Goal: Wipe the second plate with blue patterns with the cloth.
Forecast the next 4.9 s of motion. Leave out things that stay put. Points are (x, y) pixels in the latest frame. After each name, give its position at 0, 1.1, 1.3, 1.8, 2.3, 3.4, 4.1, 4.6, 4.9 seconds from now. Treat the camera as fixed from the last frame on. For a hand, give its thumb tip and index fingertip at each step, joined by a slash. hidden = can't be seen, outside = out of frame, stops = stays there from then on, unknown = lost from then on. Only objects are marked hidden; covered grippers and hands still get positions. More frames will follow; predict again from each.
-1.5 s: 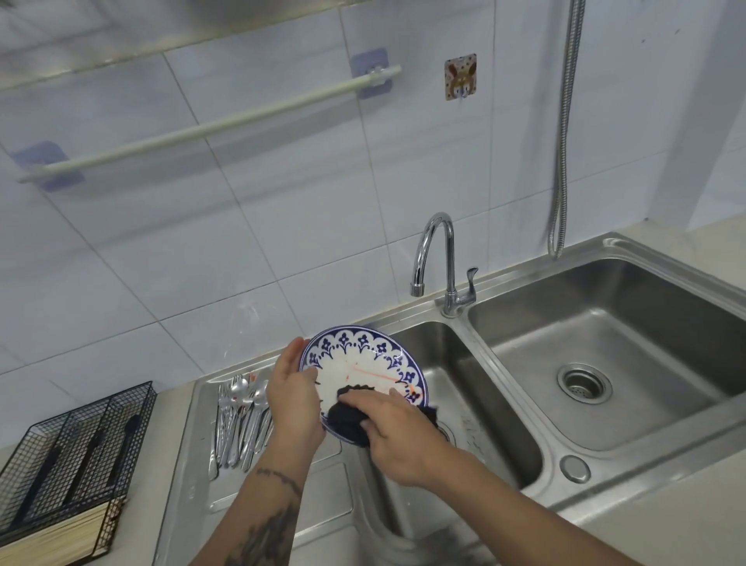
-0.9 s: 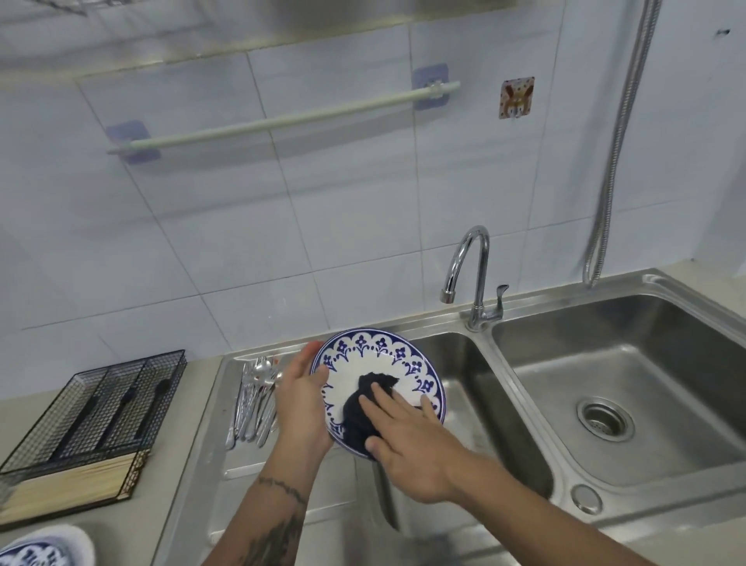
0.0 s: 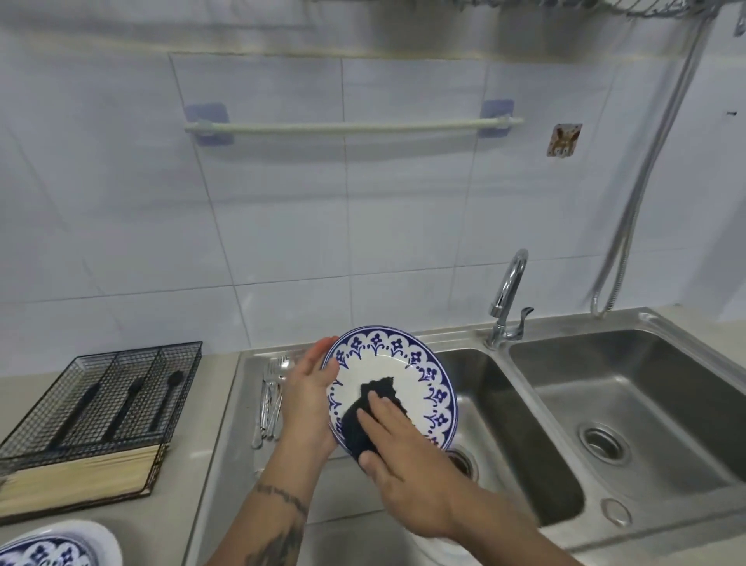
blue patterned plate: (388, 391) (406, 398) (383, 382) (400, 384) (379, 365) (376, 374) (379, 388) (387, 358) (386, 354)
black cloth: (369, 414) (373, 403) (382, 418) (391, 378) (398, 381) (419, 373) (392, 339) (414, 318) (415, 321)
left hand: (339, 364)/(338, 340) (359, 367)/(360, 345) (339, 355)/(335, 334) (353, 349)/(343, 324) (336, 338)/(322, 318) (364, 381)/(366, 344) (365, 348)/(356, 319) (361, 334)/(350, 300) (360, 334)/(347, 298)
right hand: (360, 447)/(359, 397) (366, 418)/(352, 372) (384, 425)/(354, 411) (368, 398)/(358, 349) (400, 389)/(391, 357) (415, 368)/(399, 352) (380, 378)/(378, 324) (419, 331)/(417, 289) (422, 334)/(419, 296)

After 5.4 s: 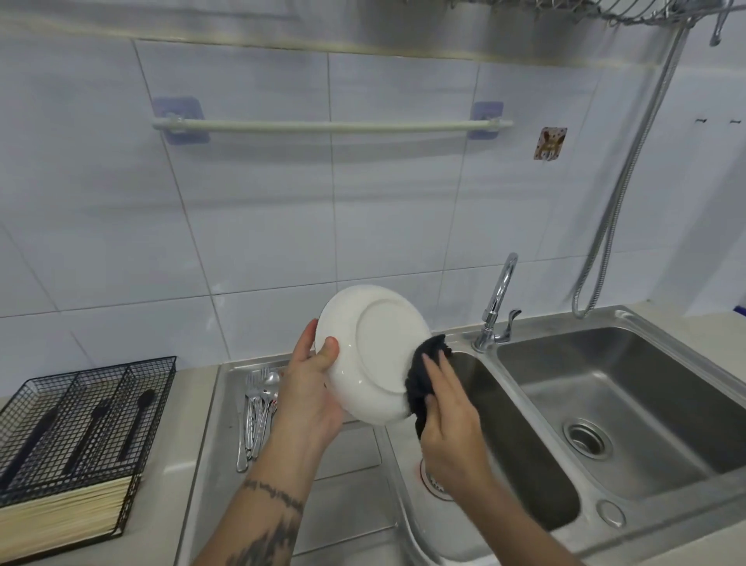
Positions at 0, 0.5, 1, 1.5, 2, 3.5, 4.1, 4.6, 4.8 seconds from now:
blue patterned plate: (373, 354) (384, 372) (393, 384) (388, 395) (388, 367) (355, 387) (357, 395) (364, 403) (372, 396)
black cloth: (424, 376) (395, 334) (424, 358) (394, 340) (443, 407) (361, 440) (348, 398) (370, 397) (379, 427)
left hand: (340, 339)/(328, 316) (367, 353)/(363, 323) (369, 366)/(361, 329) (366, 368)/(362, 332) (351, 354)/(343, 327) (317, 399)/(291, 351) (307, 363)/(295, 330) (313, 369)/(302, 340) (315, 369)/(301, 340)
right hand: (433, 397)/(424, 353) (403, 345)/(389, 310) (419, 320)/(413, 305) (391, 362)/(375, 324) (442, 393)/(437, 359) (377, 439)/(360, 436) (355, 402)/(366, 347) (361, 404)/(362, 348) (356, 446)/(338, 381)

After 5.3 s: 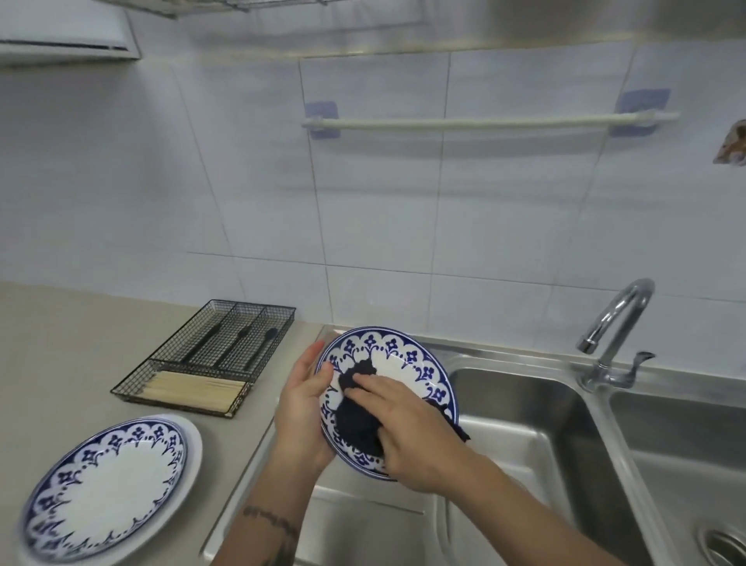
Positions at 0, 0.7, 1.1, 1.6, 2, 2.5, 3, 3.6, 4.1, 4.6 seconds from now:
blue patterned plate: (386, 401) (150, 435) (133, 465) (125, 475) (131, 479) (140, 484) (137, 487) (19, 478) (1, 400) (67, 343)
black cloth: (364, 414) (215, 425) (238, 429) (285, 469) (304, 475) stops
large white plate: (175, 484) (175, 484) (175, 484) (175, 484) (175, 484) (175, 484) outside outside outside (37, 394)
left hand: (332, 365)/(328, 341) (66, 428)/(64, 408) (55, 455)/(55, 433) (37, 472)/(55, 428) (34, 481)/(58, 433) (62, 456)/(74, 437) (65, 468)/(79, 441) outside outside (19, 314)/(30, 301)
right hand: (379, 430)/(346, 381) (209, 421)/(176, 400) (206, 437)/(204, 403) (249, 470)/(260, 457) (209, 442)/(234, 414) (181, 429)/(200, 413) (174, 452)/(187, 423) (59, 445)/(79, 411) (29, 375)/(45, 356) (82, 322)/(96, 312)

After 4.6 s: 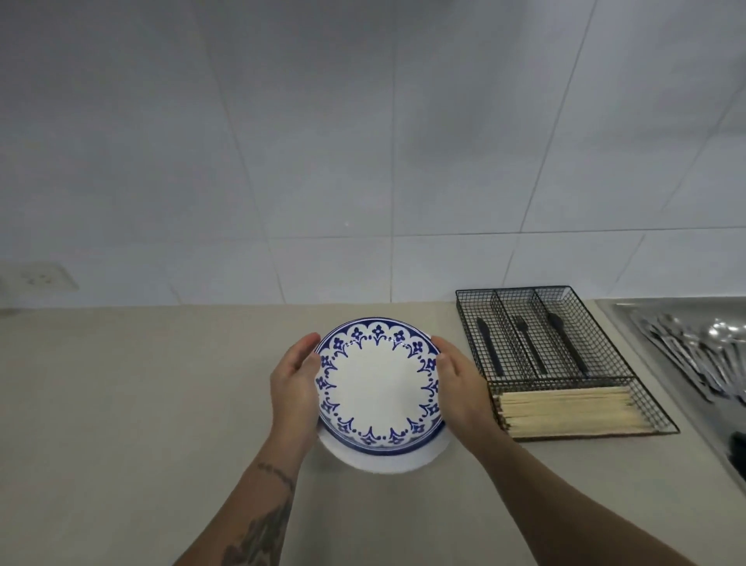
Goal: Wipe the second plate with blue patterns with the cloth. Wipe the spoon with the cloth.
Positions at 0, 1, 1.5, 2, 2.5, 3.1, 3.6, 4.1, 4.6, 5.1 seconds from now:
blue patterned plate: (378, 384) (382, 341) (384, 334) (377, 320) stops
black cloth: (738, 455) (738, 455) (738, 455) (738, 455) (738, 455) (732, 471) (695, 476) outside outside outside
large white plate: (382, 462) (385, 395) (385, 386) (404, 347) stops
metal spoon: (739, 347) (739, 347) (739, 347) (739, 347) (739, 347) (739, 347) (739, 347) (739, 347) (742, 339) outside
left hand: (319, 359)/(320, 337) (344, 316)/(340, 309) (338, 307)/(338, 296) (415, 362)/(426, 350) (681, 466)/(712, 457) outside (740, 427)/outside outside outside outside
right hand: (444, 354)/(432, 335) (426, 306)/(417, 297) (425, 322)/(428, 301) (545, 410)/(547, 376) outside outside outside outside outside outside

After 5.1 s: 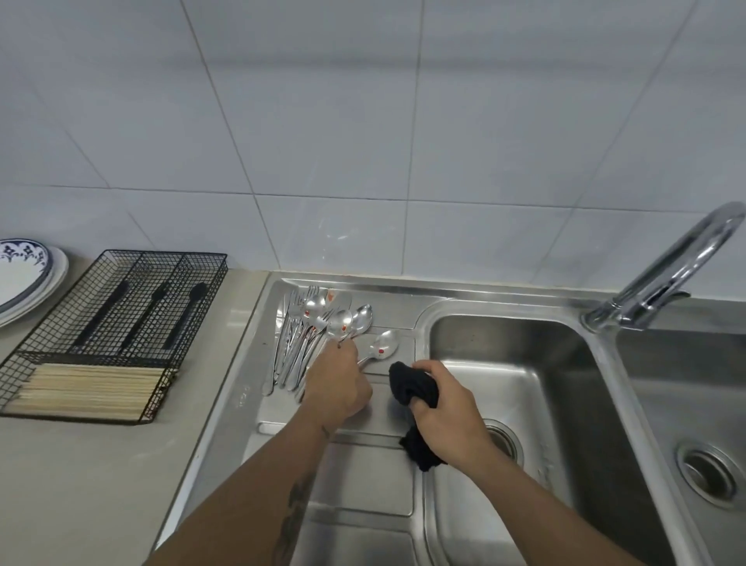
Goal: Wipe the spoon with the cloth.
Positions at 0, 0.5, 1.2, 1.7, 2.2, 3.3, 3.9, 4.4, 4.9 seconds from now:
black cloth: (414, 403) (358, 384) (389, 388) (366, 392) (382, 383) (354, 412) (353, 395) (335, 389) (290, 380)
metal spoon: (373, 352) (330, 386) (326, 398) (317, 396) (327, 393) (302, 390) (304, 378) (306, 373) (243, 367)
left hand: (356, 371)/(355, 354) (320, 388)/(327, 377) (282, 395)/(298, 390) (291, 401)/(290, 414) (301, 409)/(302, 420) (292, 401)/(297, 380) (297, 388)/(298, 381) (289, 384)/(297, 379) (227, 376)/(235, 370)
right hand: (419, 402)/(408, 369) (360, 412)/(343, 370) (383, 428)/(379, 376) (362, 436)/(350, 380) (380, 416)/(366, 363) (352, 440)/(340, 395) (354, 445)/(338, 383) (344, 442)/(321, 375) (289, 433)/(264, 370)

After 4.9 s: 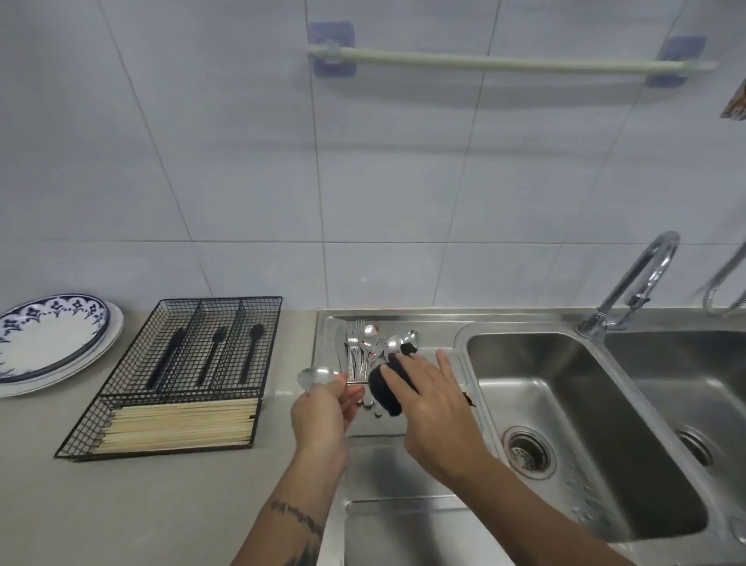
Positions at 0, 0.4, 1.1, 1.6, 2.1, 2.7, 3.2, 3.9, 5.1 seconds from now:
black cloth: (390, 385) (359, 368) (371, 380) (426, 385) (436, 393) (446, 387) (415, 377) (458, 365) (436, 407)
metal spoon: (344, 380) (292, 383) (260, 332) (258, 347) stops
metal spoon: (393, 351) (393, 351) (393, 351) (393, 351) (395, 351) (399, 354) (394, 378) (414, 376) (412, 400)
left hand: (344, 384)/(347, 379) (272, 370)/(279, 371) (256, 344)/(263, 343) (364, 356)/(367, 355) (387, 376)/(380, 368) (387, 378)/(388, 378) (396, 373)/(391, 375) (392, 376)/(404, 380) (415, 401)/(421, 418)
right hand: (410, 422)/(388, 369) (373, 395)/(357, 351) (386, 403)/(370, 365) (442, 396)/(425, 363) (453, 407)/(435, 376) (465, 396)/(441, 363) (439, 410)/(410, 369) (480, 388)/(457, 341) (466, 434)/(438, 374)

